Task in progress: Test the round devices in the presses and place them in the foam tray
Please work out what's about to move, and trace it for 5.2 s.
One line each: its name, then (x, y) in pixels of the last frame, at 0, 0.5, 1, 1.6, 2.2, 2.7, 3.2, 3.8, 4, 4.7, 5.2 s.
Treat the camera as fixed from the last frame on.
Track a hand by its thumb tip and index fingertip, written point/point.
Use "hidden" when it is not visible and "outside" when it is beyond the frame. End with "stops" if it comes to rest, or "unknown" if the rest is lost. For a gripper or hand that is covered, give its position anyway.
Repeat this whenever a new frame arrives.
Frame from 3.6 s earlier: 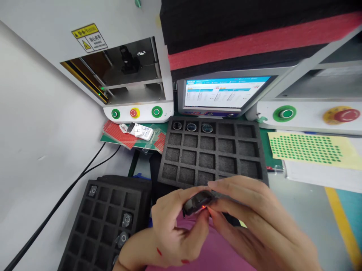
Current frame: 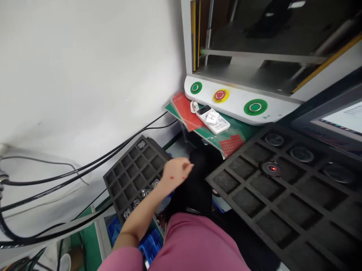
round black smartwatch body: (156, 184) (157, 184) (188, 181) (306, 219) outside outside outside outside hidden hidden hidden
clear plastic film: hidden hidden hidden (286, 219) outside hidden hidden hidden hidden hidden hidden
small red sticker: (233, 183) (202, 191) (171, 198) (261, 231) (298, 250) outside outside hidden hidden hidden hidden
small red sticker: (172, 178) (153, 202) (157, 196) (236, 213) (305, 236) (300, 247) outside (309, 270) hidden outside outside
left hand: (192, 167)/(190, 170) (157, 187)/(155, 184) (191, 184)/(190, 179) (304, 233)/(312, 210) outside outside outside outside unknown

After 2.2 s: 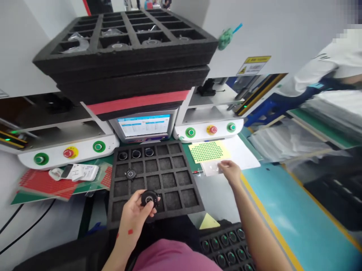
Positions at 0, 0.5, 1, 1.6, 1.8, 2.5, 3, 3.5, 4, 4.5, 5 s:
round black smartwatch body: (149, 199) (140, 195) (104, 211) (122, 214) (125, 226) (132, 237) (127, 236) (123, 251) (125, 253) (142, 246) (150, 243)
small red sticker: (134, 245) (140, 237) (138, 236) (135, 235) (137, 237) (146, 248) (139, 245) (137, 254) (135, 265) (147, 249) (148, 246)
small red sticker: (131, 231) (120, 252) outside outside outside outside outside outside outside outside outside
left hand: (156, 199)/(150, 194) (146, 194)/(142, 187) (121, 202)/(114, 192) (132, 214)/(139, 193) (131, 244)/(140, 201) (147, 258)/(143, 216) (144, 256)/(139, 215) outside/(143, 229) outside/(148, 219) (155, 249)/(160, 258) (154, 252)/(163, 224)
right hand: (223, 154)/(224, 156) (163, 212)/(158, 217) (130, 240)/(123, 253) (136, 232)/(139, 239) (142, 238)/(145, 240) (144, 242)/(152, 252) (137, 239)/(145, 253) (133, 266)/(132, 226) (136, 266)/(126, 232) (149, 245)/(137, 244) (154, 236)/(150, 250)

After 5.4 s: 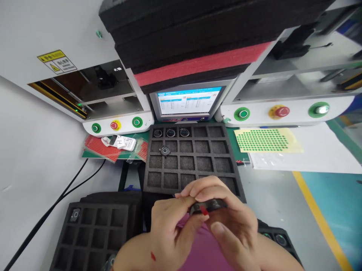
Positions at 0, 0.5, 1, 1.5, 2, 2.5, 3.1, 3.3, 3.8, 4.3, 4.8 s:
round black smartwatch body: (208, 206) (196, 197) (191, 179) (154, 164) (144, 168) (123, 186) (120, 191) (124, 188) (125, 188) (125, 187) (161, 202)
small red sticker: (204, 210) (197, 204) hidden hidden hidden hidden hidden hidden hidden hidden hidden
small red sticker: (153, 256) (158, 259) hidden hidden hidden (111, 220) (104, 224) (108, 221) (109, 221) (107, 224) (121, 231)
left hand: (206, 206)/(210, 204) (193, 204)/(198, 186) (179, 187)/(187, 171) (154, 164)/(148, 154) (145, 168)/(137, 162) (122, 183)/(125, 182) (118, 189)/(124, 191) (122, 185)/(128, 188) (123, 186)/(129, 188) (124, 185)/(128, 185) (158, 204)/(167, 202)
right hand: (216, 222)/(198, 205) (201, 209)/(209, 198) (194, 193)/(197, 199) (246, 157)/(242, 161) (238, 157)/(235, 160) (218, 151)/(217, 153) (140, 151)/(140, 149) (141, 151)/(141, 148) (141, 151)/(141, 148) (132, 151)/(132, 147) (173, 181)/(175, 188)

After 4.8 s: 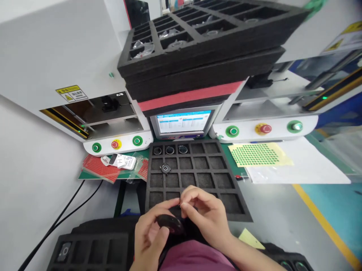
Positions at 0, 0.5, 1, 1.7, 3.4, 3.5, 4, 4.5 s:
round black smartwatch body: (170, 224) (194, 229) (198, 229) (200, 199) (217, 209) (216, 212) (212, 209) (201, 168)
small red sticker: (127, 263) outside outside (186, 264) outside outside outside (157, 230)
left hand: (167, 226)/(176, 223) (203, 234)/(208, 225) (209, 232)/(214, 223) (199, 210)/(206, 185) (214, 223)/(215, 193) (213, 221)/(214, 197) (208, 218)/(212, 199) (169, 191)/(169, 179)
right hand: (180, 200)/(183, 208) (204, 203)/(211, 204) (207, 202)/(206, 207) (209, 206)/(216, 216) (218, 209)/(222, 209) (226, 215)/(220, 210) (220, 212)/(214, 207) (192, 168)/(194, 168)

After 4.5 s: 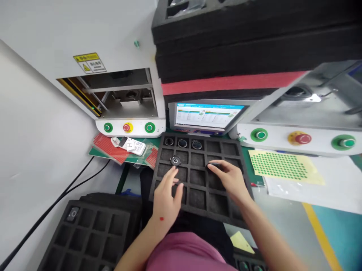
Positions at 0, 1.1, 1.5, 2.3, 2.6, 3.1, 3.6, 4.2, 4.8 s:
round black smartwatch body: (175, 160) (175, 160) (175, 161) (204, 188) (216, 190) (218, 207) (214, 207) (213, 208) (218, 222)
round black smartwatch body: (215, 166) (209, 172) stops
small red sticker: (162, 218) hidden hidden (213, 197) (214, 202) (216, 211) (218, 221) (218, 227) (217, 232)
left hand: (179, 184)/(180, 171) (157, 173)/(162, 166) (175, 164)/(171, 159) (206, 192)/(207, 184) (215, 201)/(222, 179) (219, 227)/(233, 191) (219, 236)/(218, 193) (220, 236)/(216, 192) (219, 247)/(218, 213)
right hand: (207, 165)/(208, 165) (164, 210)/(156, 216) (201, 195)/(197, 200) (215, 196)/(216, 204) (225, 199)/(225, 208) (224, 224)/(229, 221) (220, 220)/(225, 226) (215, 217)/(226, 228) (222, 230)/(216, 217)

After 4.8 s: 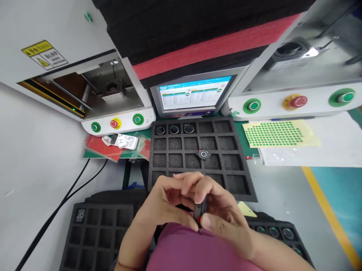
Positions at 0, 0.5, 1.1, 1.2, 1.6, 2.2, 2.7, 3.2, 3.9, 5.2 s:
round black smartwatch body: (200, 210) (200, 195) (205, 203) (205, 202) (206, 199) (196, 196) (202, 216) (232, 233) (265, 212) (255, 166)
round black smartwatch body: (203, 154) (203, 154) (203, 154) (203, 154) (203, 154) (203, 154) (203, 154) (203, 154) (203, 154) (202, 145)
small red sticker: (201, 220) (195, 190) (207, 203) (206, 202) (203, 200) (197, 198) (191, 216) hidden hidden hidden
left hand: (203, 234)/(203, 199) (188, 190)/(207, 203) (210, 210)/(214, 207) (208, 207)/(213, 205) (197, 200)/(210, 191) (196, 196)/(201, 200) (203, 219)/(205, 219) (231, 249)/(235, 234) (276, 225)/(247, 222) (213, 151)/(210, 142)
right hand: (204, 218)/(198, 205) (207, 196)/(191, 188) (208, 204)/(198, 201) (208, 204)/(197, 200) (205, 194)/(203, 201) (202, 204)/(188, 195) (194, 221)/(191, 210) outside/(207, 224) (270, 256)/(251, 193) (250, 171)/(250, 156)

